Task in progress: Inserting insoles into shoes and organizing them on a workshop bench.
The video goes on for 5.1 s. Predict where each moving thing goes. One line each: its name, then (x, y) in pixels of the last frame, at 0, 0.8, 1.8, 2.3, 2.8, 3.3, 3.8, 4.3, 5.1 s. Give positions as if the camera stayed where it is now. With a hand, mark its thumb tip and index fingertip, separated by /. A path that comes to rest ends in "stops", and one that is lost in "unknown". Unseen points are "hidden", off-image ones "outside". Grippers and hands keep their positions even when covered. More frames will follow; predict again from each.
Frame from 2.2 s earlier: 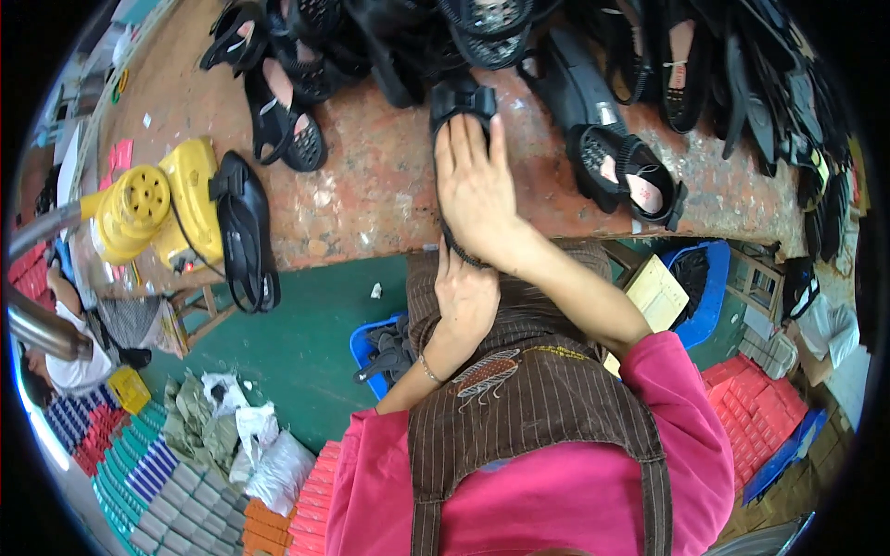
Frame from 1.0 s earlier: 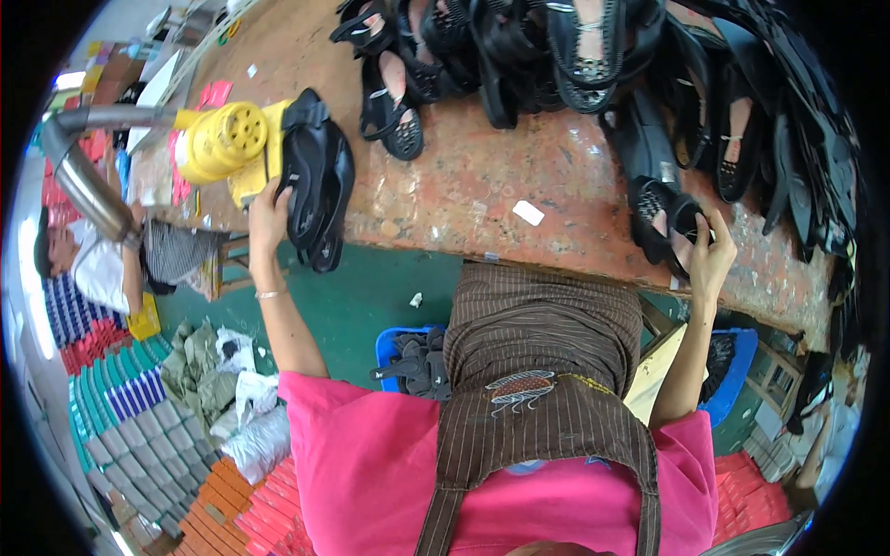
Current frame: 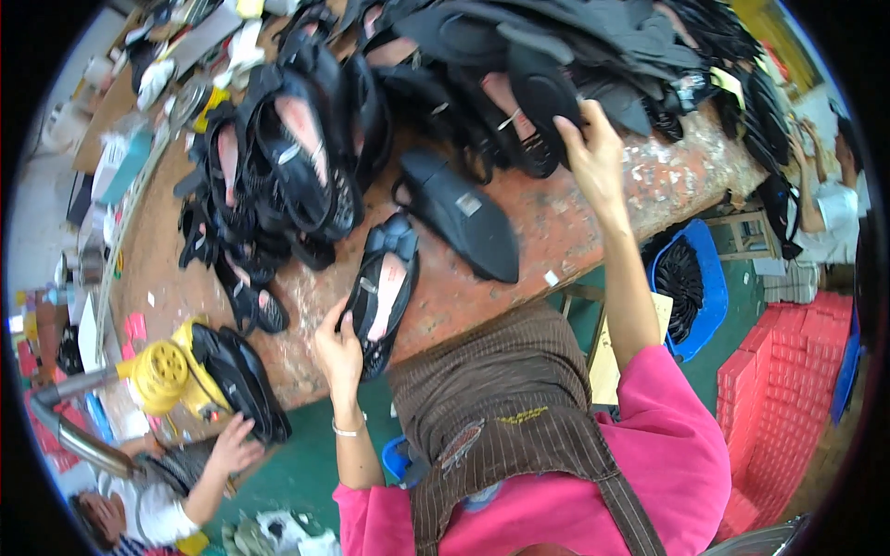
black slingback shoe with bow: (382, 292) (392, 304) (380, 322) (387, 318) (397, 312) (394, 305) (396, 291) (398, 289) (396, 316)
black pointed insole: (542, 86) (461, 237) (382, 312) (388, 310) (397, 305) (385, 304) (396, 298) (397, 296) (398, 326)
black pointed insole: hidden (420, 128) (420, 128) (420, 128) (420, 128) (420, 128) (420, 128) (420, 128) (422, 102)
left hand: (346, 314)/(344, 298) (347, 360)/(323, 349) (371, 356)/(332, 338) (355, 342)/(336, 337) (335, 339)/(336, 342) (433, 372)/(424, 380) (458, 362)/(438, 332) (455, 362)/(440, 335) (382, 347)/(371, 341)
right hand: (557, 121)/(574, 109) (474, 249)/(450, 220) (394, 337)/(375, 326) (392, 337)/(373, 324) (391, 350)/(367, 343) (368, 283)/(360, 249) (398, 300)/(378, 269) (398, 312)/(384, 277) (437, 150)/(445, 103)

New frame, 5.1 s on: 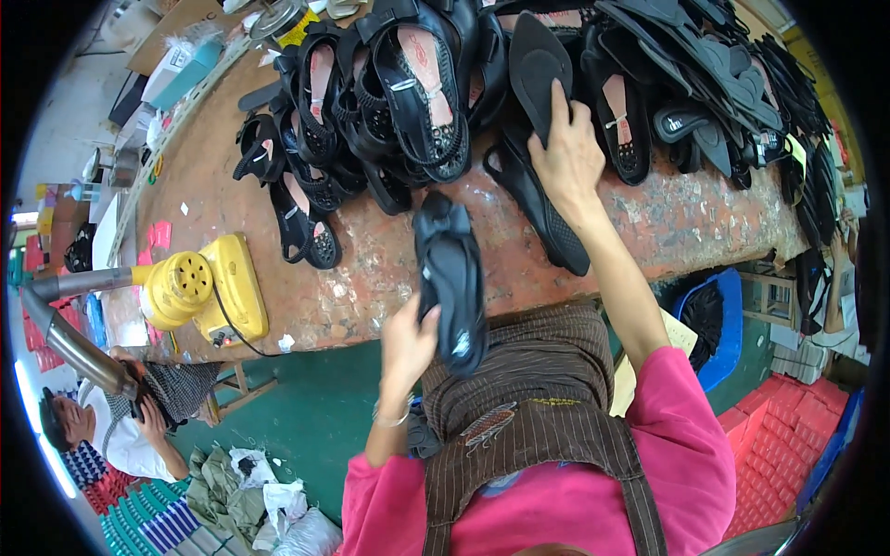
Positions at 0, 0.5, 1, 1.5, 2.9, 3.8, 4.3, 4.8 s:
black slingback shoe with bow: (451, 282) (289, 279) (295, 318) stops
black slingback shoe with bow: (420, 86) (420, 86) (452, 180) (431, 282) (464, 269) (471, 274) (464, 261) (459, 247)
black pointed insole: (453, 292) (370, 309) (298, 324) stops
black pointed insole: (541, 81) (619, 147) (640, 270) (476, 277) (460, 262) (470, 268) stops
left hand: (431, 309)/(420, 301) (308, 278)/(280, 272) (401, 261)/(413, 240) (388, 311)/(367, 301) (480, 347)/(471, 355) (523, 351)/(510, 321) (518, 339)/(509, 320) (510, 323)/(497, 303)
right hand: (538, 130)/(559, 88) (639, 179)/(639, 118) (659, 229)/(622, 211) (458, 311)/(441, 292) (462, 216)/(467, 178) (480, 283)/(474, 250) (465, 270)/(456, 232) (450, 241)/(457, 237)

